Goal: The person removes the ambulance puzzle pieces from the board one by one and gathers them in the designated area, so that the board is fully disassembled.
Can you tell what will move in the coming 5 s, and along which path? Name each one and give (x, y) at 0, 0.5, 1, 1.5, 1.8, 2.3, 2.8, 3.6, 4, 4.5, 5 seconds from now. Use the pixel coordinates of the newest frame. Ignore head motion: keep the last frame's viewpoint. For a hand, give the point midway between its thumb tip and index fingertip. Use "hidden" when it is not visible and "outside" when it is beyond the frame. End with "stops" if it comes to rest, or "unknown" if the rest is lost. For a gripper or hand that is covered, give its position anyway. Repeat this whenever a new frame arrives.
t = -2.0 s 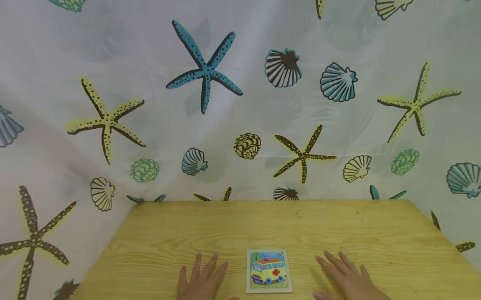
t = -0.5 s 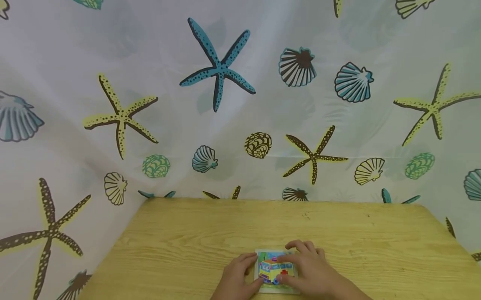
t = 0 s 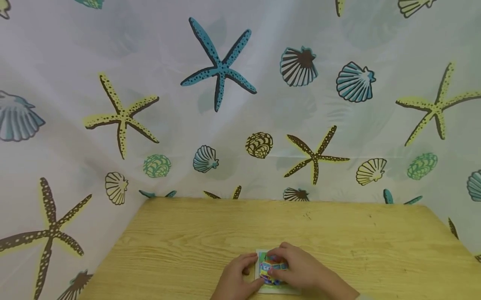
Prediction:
green and blue corner puzzle piece: (264, 257) (265, 258) (265, 258) (267, 258) (266, 258) (271, 253) (287, 252) (304, 256) (305, 259) stops
right hand: (252, 252) (247, 248) (246, 248) (247, 249) (246, 248) (257, 239) (271, 239) (287, 245) (289, 248) (285, 239) (270, 240)

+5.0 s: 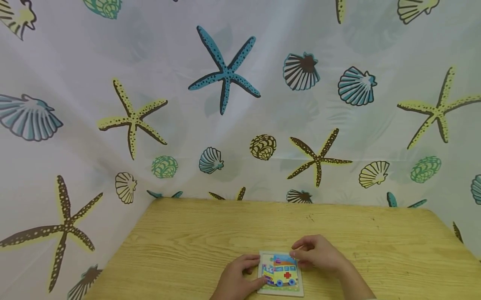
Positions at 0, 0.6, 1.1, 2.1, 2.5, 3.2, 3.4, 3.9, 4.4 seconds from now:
blue puzzle piece with pink siren: (280, 260) (278, 259) (278, 260) (281, 257) (286, 252) (302, 248) (309, 249) (323, 256) (328, 257)
right hand: (273, 240) (258, 248) (256, 250) (263, 243) (267, 236) (286, 234) (291, 234) (302, 240) (307, 245)

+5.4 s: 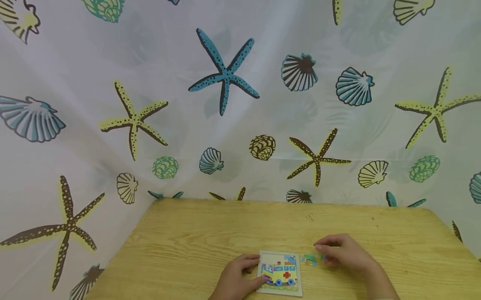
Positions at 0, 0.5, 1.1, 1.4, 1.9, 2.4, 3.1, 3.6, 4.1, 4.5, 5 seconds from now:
blue corner puzzle piece with orange stripe: (290, 260) (290, 260) (292, 260) (292, 261) (292, 261) (292, 261) (293, 261) (296, 258) (304, 251) (316, 248) (334, 249)
right hand: (295, 236) (279, 241) (269, 253) (269, 254) (269, 254) (268, 254) (268, 254) (276, 242) (286, 236) (298, 234) (313, 234)

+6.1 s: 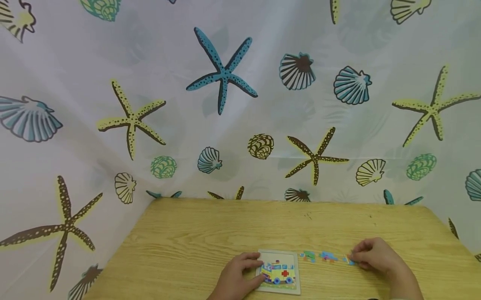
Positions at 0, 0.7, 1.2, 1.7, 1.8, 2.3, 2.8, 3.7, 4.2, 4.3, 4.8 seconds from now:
ambulance windshield puzzle piece: (267, 268) (267, 268) (267, 268) (267, 268) (267, 268) (267, 268) (267, 268) (266, 267) (268, 266) (268, 265) (278, 260)
right hand: (327, 244) (315, 233) (303, 230) (289, 229) (284, 230) (264, 239) (255, 250) (254, 253) (255, 251) (257, 249) (267, 244)

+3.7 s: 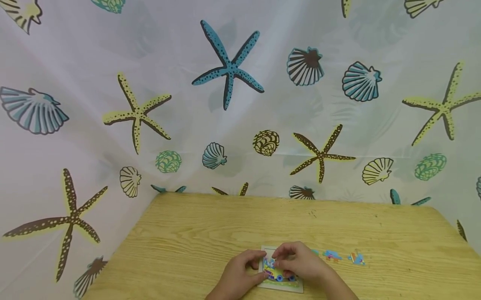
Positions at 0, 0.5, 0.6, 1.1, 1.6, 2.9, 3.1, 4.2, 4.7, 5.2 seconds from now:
ambulance windshield puzzle piece: (270, 264) (271, 264) (271, 262) (281, 257) (299, 256) (312, 270) stops
right hand: (257, 250) (259, 248) (260, 246) (270, 242) (285, 240) (296, 248) (292, 242) (267, 243) (264, 246) (262, 248)

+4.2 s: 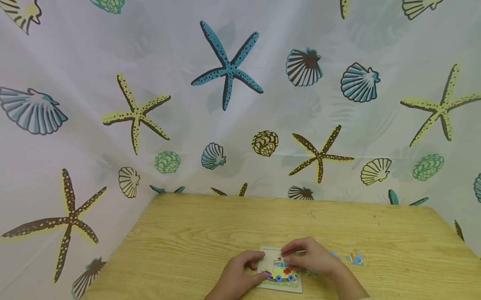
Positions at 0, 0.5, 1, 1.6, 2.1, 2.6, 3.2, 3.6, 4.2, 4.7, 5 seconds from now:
yellow puzzle piece with blue window: (279, 267) (279, 266) (279, 265) (281, 262) (286, 256) (297, 252) (313, 254) (326, 255) (333, 264) (334, 270) (333, 272)
right hand: (266, 243) (263, 247) (262, 248) (265, 242) (272, 239) (282, 237) (298, 238) (310, 241) (317, 249) (316, 253) (317, 248)

